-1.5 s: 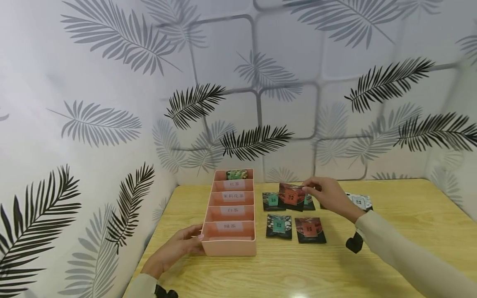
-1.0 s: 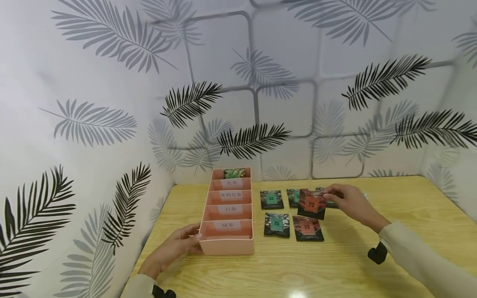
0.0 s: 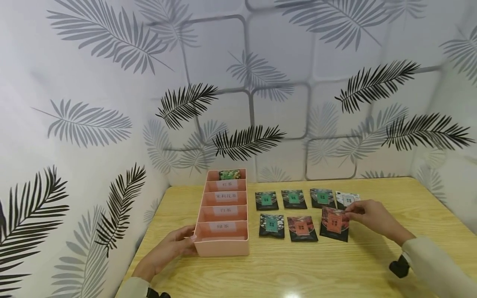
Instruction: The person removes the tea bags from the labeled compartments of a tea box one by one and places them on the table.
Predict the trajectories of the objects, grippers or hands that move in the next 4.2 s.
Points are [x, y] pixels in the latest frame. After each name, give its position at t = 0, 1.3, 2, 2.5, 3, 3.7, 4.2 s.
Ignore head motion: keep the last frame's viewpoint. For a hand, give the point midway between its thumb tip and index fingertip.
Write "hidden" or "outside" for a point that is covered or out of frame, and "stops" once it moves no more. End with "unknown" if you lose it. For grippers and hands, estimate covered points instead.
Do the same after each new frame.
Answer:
right hand: [337, 211] [333, 211] [333, 210] [329, 204] [321, 198] [299, 188] [280, 181]

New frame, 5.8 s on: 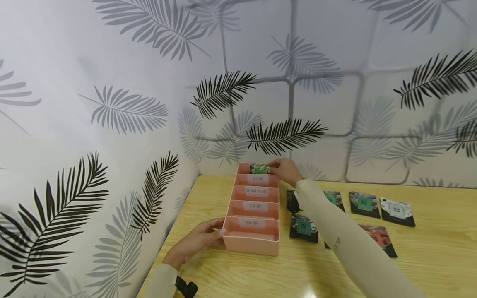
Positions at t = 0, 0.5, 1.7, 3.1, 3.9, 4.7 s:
green tea bag: [260, 170] [259, 170] [263, 161] [304, 176] [338, 190] [384, 214]
right hand: [268, 165] [266, 168] [270, 154] [309, 165] [343, 179] [385, 197]

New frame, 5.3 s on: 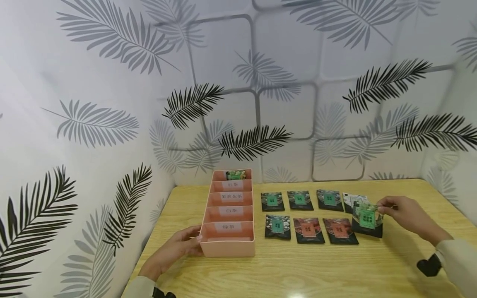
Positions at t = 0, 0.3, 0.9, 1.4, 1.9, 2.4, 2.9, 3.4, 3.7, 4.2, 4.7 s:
green tea bag: [367, 219] [374, 223] [373, 229] [372, 230] [371, 230] [367, 227] stops
right hand: [365, 203] [370, 207] [368, 211] [366, 213] [367, 211] [362, 206] [349, 197] [330, 190] [316, 186] [295, 178] [273, 172]

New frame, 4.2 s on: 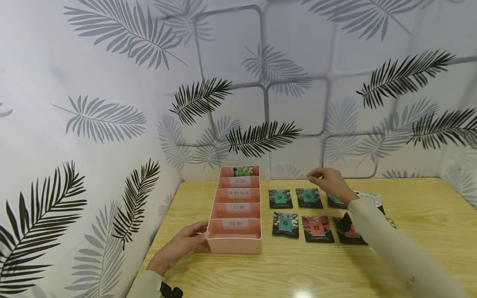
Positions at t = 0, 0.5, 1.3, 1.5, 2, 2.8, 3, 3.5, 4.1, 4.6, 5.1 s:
green tea bag: [243, 172] [243, 172] [243, 172] [243, 171] [242, 171] [243, 170] [244, 169] [249, 163] [267, 168] [284, 178] [303, 188]
right hand: [304, 175] [281, 170] [253, 165] [251, 165] [248, 167] [249, 165] [251, 162] [257, 155] [273, 158] [290, 168] [309, 177]

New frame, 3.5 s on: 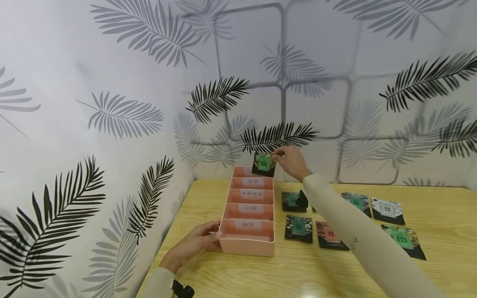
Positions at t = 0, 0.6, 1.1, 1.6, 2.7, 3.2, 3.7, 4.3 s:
green tea bag: [264, 164] [282, 170] [299, 181] [319, 193] [373, 227] [398, 248] [421, 268] [428, 282]
right hand: [271, 156] [288, 160] [305, 171] [325, 181] [377, 211] [399, 228] [417, 243] [417, 254]

